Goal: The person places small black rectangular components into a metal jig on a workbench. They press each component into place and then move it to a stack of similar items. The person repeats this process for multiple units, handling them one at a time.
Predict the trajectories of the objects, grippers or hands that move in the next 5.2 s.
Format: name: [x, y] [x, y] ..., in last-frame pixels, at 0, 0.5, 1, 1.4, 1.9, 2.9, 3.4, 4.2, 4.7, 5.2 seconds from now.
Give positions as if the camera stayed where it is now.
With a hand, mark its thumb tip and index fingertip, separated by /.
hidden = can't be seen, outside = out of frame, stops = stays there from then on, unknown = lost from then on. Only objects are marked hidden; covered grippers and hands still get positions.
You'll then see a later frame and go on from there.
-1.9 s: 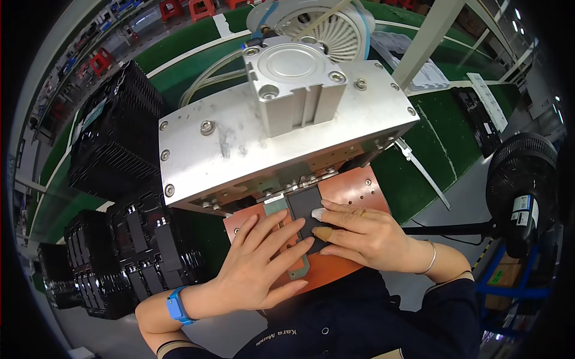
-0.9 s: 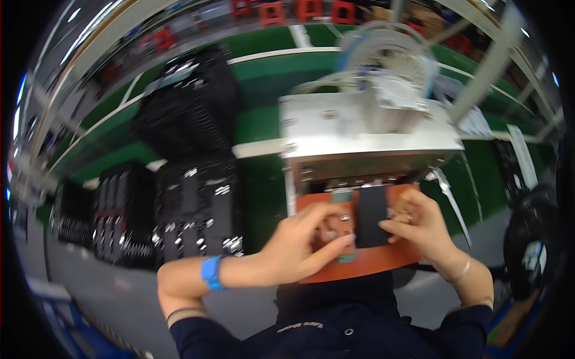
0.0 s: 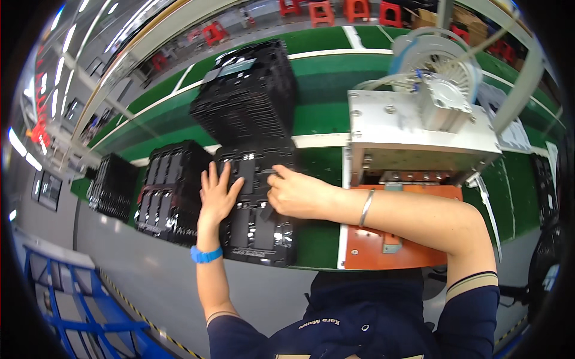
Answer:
black rectangular battery cell: [272, 199] [417, 229] [407, 236] [407, 235] [404, 212] [424, 209] [211, 161] [268, 174] stops
left hand: [241, 183]/[226, 164] [281, 179]/[263, 138] [384, 295]/[408, 256] [386, 294]/[408, 253] [384, 271]/[399, 229] [410, 213]/[401, 204] [213, 163]/[209, 155] [218, 184]/[211, 184] [252, 231]/[236, 226] [256, 223]/[233, 223]
right hand: [285, 203]/[283, 195] [431, 238]/[423, 222] [414, 221]/[411, 208] [410, 224]/[404, 208] [410, 245]/[414, 225] [437, 214]/[443, 194] [408, 245]/[411, 241] [289, 204]/[285, 195] [285, 209]/[276, 186] [253, 175]/[256, 171]

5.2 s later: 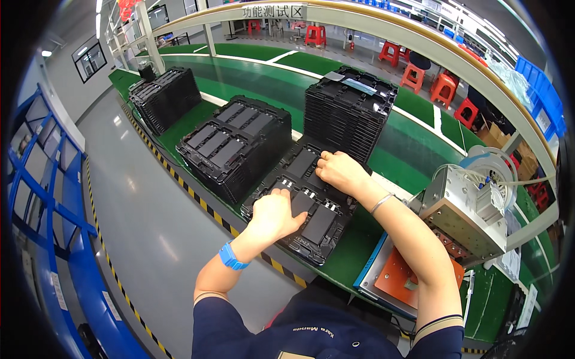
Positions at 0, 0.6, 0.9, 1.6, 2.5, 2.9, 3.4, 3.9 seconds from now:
black rectangular battery cell: [321, 171] [318, 169] [361, 163] [429, 279] [426, 280] [428, 266] [428, 266] [435, 266]
black rectangular battery cell: [300, 208] [293, 206] [325, 200] [353, 204] stops
left hand: [305, 215]/[282, 203] [289, 205]/[275, 208] [320, 199]/[309, 203] [386, 318]/[418, 295] [382, 318]/[409, 296] [391, 306]/[412, 282] [389, 304]/[411, 283] [420, 277]/[419, 264]
right hand: [324, 175]/[327, 175] [316, 175]/[318, 172] [351, 179]/[351, 168] [431, 280]/[434, 271] [426, 289]/[439, 271] [416, 295]/[425, 280] [418, 295]/[424, 279] [434, 277]/[444, 274]

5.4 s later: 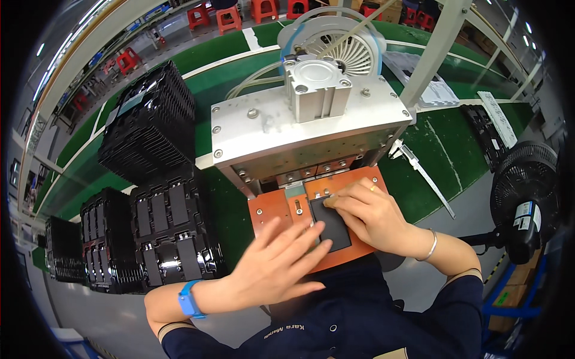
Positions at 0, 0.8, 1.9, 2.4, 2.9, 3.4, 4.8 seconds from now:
black rectangular battery cell: [330, 223] [332, 225] [327, 207] [288, 250] [170, 260] stops
black rectangular battery cell: [189, 258] [189, 258] [189, 258] [189, 258] [189, 258] [192, 258] [332, 232]
black rectangular battery cell: [152, 266] [152, 266] [152, 266] [152, 266] [152, 266] [154, 259] [193, 213]
left hand: [319, 285]/[325, 243] [323, 289]/[333, 248] [318, 273]/[324, 236] [287, 259]/[282, 242] [162, 262]/[155, 259] [159, 260]/[148, 271] [325, 296]/[338, 257]
right hand: [344, 214]/[335, 205] [335, 211]/[327, 193] [353, 226]/[344, 203] [306, 254]/[315, 239] [201, 245]/[203, 241] [194, 252]/[193, 244] [336, 212]/[324, 200]

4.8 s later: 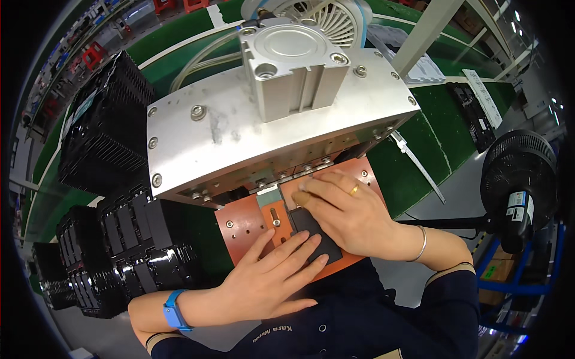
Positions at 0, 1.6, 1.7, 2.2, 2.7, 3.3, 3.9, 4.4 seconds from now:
black rectangular battery cell: [314, 235] [304, 208] [303, 207] [303, 204] [307, 221] [135, 279] [131, 284] [131, 284]
black rectangular battery cell: [159, 224] [159, 224] [159, 224] [159, 224] [159, 224] [162, 222] [285, 232] [314, 233]
left hand: [314, 303]/[323, 262] [299, 283]/[304, 235] [299, 282]/[304, 234] [297, 280]/[302, 239] [291, 253]/[282, 230] [131, 283]/[124, 275] [128, 295]/[115, 280] [311, 295]/[315, 249]
right hand: [318, 210]/[303, 199] [325, 246]/[321, 221] [324, 245]/[321, 221] [328, 251]/[312, 232] [324, 227]/[334, 210] [168, 216]/[156, 212] [303, 229]/[278, 223] [322, 209]/[313, 202]

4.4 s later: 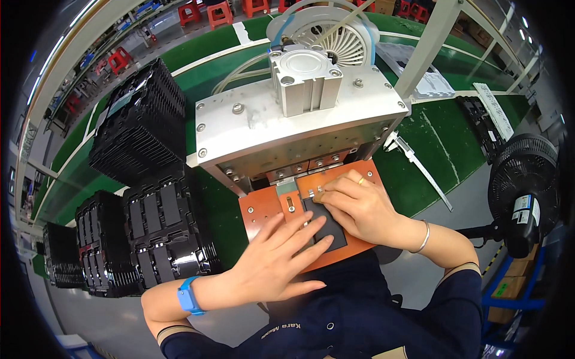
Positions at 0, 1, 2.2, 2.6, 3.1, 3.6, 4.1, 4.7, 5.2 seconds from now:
black rectangular battery cell: [137, 218] [137, 218] [137, 218] [137, 218] [137, 218] [130, 212] [68, 228] [81, 229] [81, 229]
black rectangular battery cell: [171, 205] [171, 205] [171, 205] [171, 205] [171, 205] [171, 202] [90, 221] [94, 221] [94, 221]
black rectangular battery cell: [152, 212] [152, 212] [152, 212] [152, 212] [152, 212] [149, 207] [79, 225] [87, 225] [87, 225]
black rectangular battery cell: [163, 263] [163, 263] [163, 263] [163, 263] [163, 263] [159, 263] [83, 273] [95, 267] [95, 267]
black rectangular battery cell: [146, 267] [146, 267] [146, 267] [146, 267] [146, 267] [140, 267] [73, 275] [87, 268] [87, 268]
black rectangular battery cell: [324, 224] [321, 217] [318, 214] [172, 255] [177, 268] [182, 261] [95, 272] [103, 265] [103, 265]
black plastic tray: [159, 236] [159, 236] [159, 236] [159, 236] [166, 232] [159, 230] [84, 244] [98, 238] [91, 245]
black rectangular battery cell: hidden hidden hidden hidden hidden hidden [169, 210] [169, 210] [177, 201]
left hand: [319, 284]/[324, 240] [313, 279]/[317, 234] [307, 236]/[299, 221] [176, 250]/[176, 241] [140, 265]/[137, 270] [128, 270]/[125, 262] [68, 280]/[67, 270] [86, 268]/[86, 268] [145, 218]/[133, 224]
right hand: [333, 206]/[325, 199] [337, 250]/[332, 226] [335, 215]/[344, 196] [300, 259]/[295, 236] [246, 280]/[227, 267] [241, 284]/[231, 276] [240, 281]/[229, 274] [198, 211]/[194, 205] [173, 206]/[173, 200]

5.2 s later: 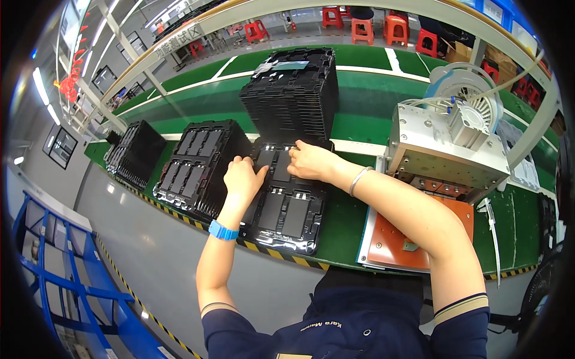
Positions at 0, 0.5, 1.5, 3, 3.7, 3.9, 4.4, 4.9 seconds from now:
black rectangular battery cell: [305, 169] [302, 171] [439, 233] [424, 235] [428, 217] [429, 219] [426, 226] [243, 165]
black rectangular battery cell: [263, 162] [264, 160] [318, 184] [310, 187] stops
left hand: [265, 166]/[250, 166] [269, 163]/[249, 164] [313, 180]/[300, 182] [381, 300]/[410, 265] [383, 298]/[411, 265] [387, 293]/[416, 261] [411, 236]/[406, 231] [244, 158]/[244, 151]
right hand: [298, 171]/[300, 166] [299, 168]/[298, 165] [442, 238]/[442, 230] [419, 267]/[427, 244] [423, 251]/[426, 228] [437, 246]/[437, 219] [430, 238]/[442, 224] [425, 309]/[433, 307]

